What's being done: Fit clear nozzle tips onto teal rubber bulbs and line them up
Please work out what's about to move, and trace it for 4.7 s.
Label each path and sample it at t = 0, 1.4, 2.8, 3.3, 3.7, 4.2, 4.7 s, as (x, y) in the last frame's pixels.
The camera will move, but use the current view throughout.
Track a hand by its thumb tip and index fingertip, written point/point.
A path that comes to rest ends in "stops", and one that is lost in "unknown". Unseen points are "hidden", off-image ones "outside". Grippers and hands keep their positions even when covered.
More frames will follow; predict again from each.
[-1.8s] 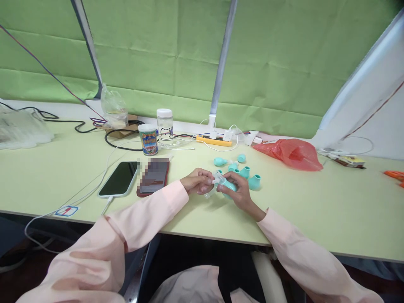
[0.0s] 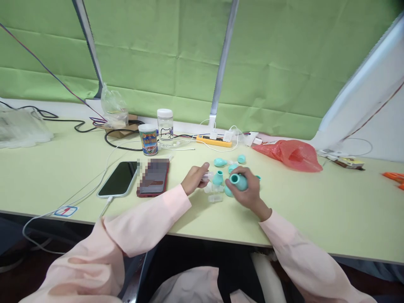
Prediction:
teal rubber bulb: (239, 181) (231, 188) stops
teal rubber bulb: (234, 167) (233, 167) (230, 180) (228, 179) (228, 180) (226, 181) (238, 173)
clear nozzle tip: hidden hidden (213, 175) (211, 176) (213, 180) (211, 180) (202, 170)
left hand: (211, 164)/(205, 183) (213, 183)/(207, 178) (215, 185)/(207, 178) (214, 182)/(206, 171) (217, 182)/(211, 176) (211, 173)/(208, 185) (205, 158)/(201, 177)
right hand: (231, 182)/(234, 175) (231, 163)/(230, 164) (220, 181)/(231, 185) (217, 183)/(229, 184) (216, 181)/(224, 182) (217, 183)/(225, 182) (234, 172)/(239, 170)

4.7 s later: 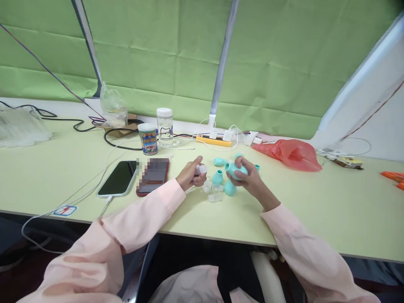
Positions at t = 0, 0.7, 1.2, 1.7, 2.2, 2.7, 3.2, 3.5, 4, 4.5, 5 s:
teal rubber bulb: (237, 172) (266, 167) (266, 170) stops
clear nozzle tip: (201, 169) (215, 175) (217, 179) (222, 181) (219, 179) (220, 180) (220, 178) (221, 178) stops
left hand: (205, 157)/(201, 176) (217, 178)/(216, 176) (218, 183)/(215, 181) (221, 188)/(222, 186) (220, 182)/(222, 184) (220, 181)/(220, 182) (219, 178)/(219, 177) (223, 181)/(224, 183) (221, 182)/(220, 182) (220, 181)/(218, 181) (221, 182)/(224, 181)
right hand: (234, 171)/(239, 169) (260, 165)/(272, 168) (271, 155)/(274, 158) (220, 183)/(219, 183) (221, 178)/(221, 179) (222, 178)/(220, 181) (223, 177)/(220, 178) (222, 179)/(222, 176) (222, 182)/(221, 179) (220, 182)/(221, 178) (222, 179)/(222, 176)

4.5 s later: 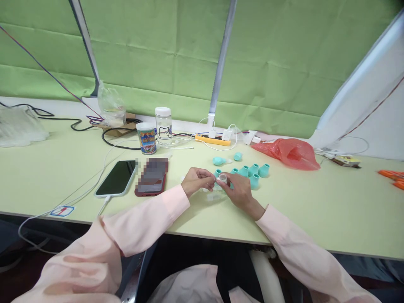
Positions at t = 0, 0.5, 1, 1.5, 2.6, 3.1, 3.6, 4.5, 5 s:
teal bulb with clear nozzle: (218, 161) (218, 161) (218, 161) (218, 161) (218, 161) (218, 161) (220, 150) (226, 154) (230, 156)
clear nozzle tip: (222, 178) (223, 176) (221, 176) (206, 182) hidden hidden hidden hidden hidden
left hand: (218, 180)/(216, 181) (220, 181)/(223, 180) (217, 179)/(217, 180) (205, 176)/(205, 175) (201, 171)/(204, 169) (218, 204)/(209, 187) (218, 198)/(224, 195) (208, 187)/(207, 188) (208, 182)/(207, 180)
right hand: (219, 181)/(220, 178) (220, 179)/(221, 175) (219, 179)/(222, 174) (204, 199)/(202, 193) (201, 197)/(201, 186) (226, 162)/(220, 149) (224, 157)/(225, 150) (221, 162)/(227, 157) (221, 164)/(226, 159)

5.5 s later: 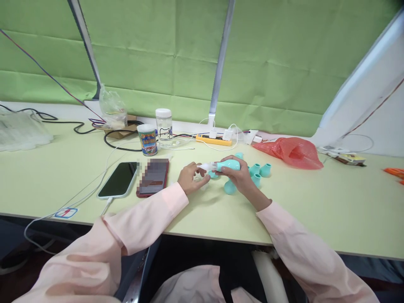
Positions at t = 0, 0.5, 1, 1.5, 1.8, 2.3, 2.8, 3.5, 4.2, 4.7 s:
teal bulb with clear nozzle: (229, 166) (223, 171) (223, 173) (220, 175) (219, 175) (219, 177) (222, 174) (222, 173) (226, 171) (226, 173)
left hand: (209, 177)/(206, 176) (204, 165)/(198, 178) (204, 175)/(197, 175) (208, 172)/(210, 168) (208, 171)/(208, 173) (207, 172)/(205, 175) (204, 170)/(205, 172) (205, 171)/(206, 174) (215, 209)/(210, 191) (202, 176)/(201, 175)
right hand: (222, 169)/(223, 163) (215, 174)/(217, 167) (217, 174)/(215, 168) (215, 176)/(212, 171) (215, 176)/(211, 171) (217, 178)/(210, 176) (215, 176)/(214, 171) (217, 174)/(217, 171) (220, 172)/(221, 168) (218, 174)/(220, 171)

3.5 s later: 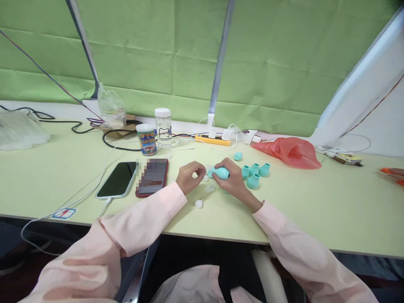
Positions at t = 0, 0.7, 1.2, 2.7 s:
left hand: (204, 171)/(205, 173) (214, 209)/(210, 191) (201, 176)/(200, 175) (201, 185)/(199, 187)
right hand: (217, 173)/(216, 170) (219, 171)/(220, 168) (217, 174)/(219, 170) (209, 191)/(204, 192)

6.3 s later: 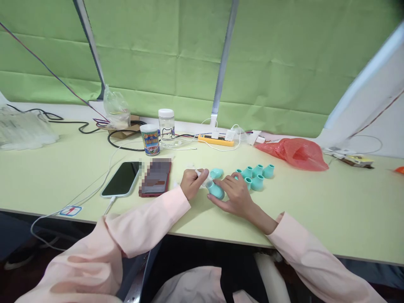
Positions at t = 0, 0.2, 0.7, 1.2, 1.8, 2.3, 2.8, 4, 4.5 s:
teal rubber bulb: (216, 191) (218, 191) (224, 191) (226, 188) (225, 197) (259, 170) (272, 177) (269, 179) (269, 179)
clear nozzle tip: (206, 180) (206, 179) (208, 182) (210, 178) (209, 194) (207, 176) (211, 172) (219, 183) (222, 177)
left hand: (207, 170)/(199, 185) (205, 165)/(200, 179) (207, 170)/(202, 175) (209, 181)/(214, 175) (218, 179)/(207, 197) (207, 164)/(207, 183) (218, 177)/(219, 176) (215, 178)/(218, 176) (216, 183)/(221, 179)
right hand: (213, 196)/(212, 182) (214, 195)/(213, 186) (219, 194)/(220, 185) (219, 190)/(223, 182) (215, 203)/(215, 194) (247, 173)/(247, 170) (272, 176)/(274, 173) (217, 188)/(217, 183) (220, 183)/(222, 180)

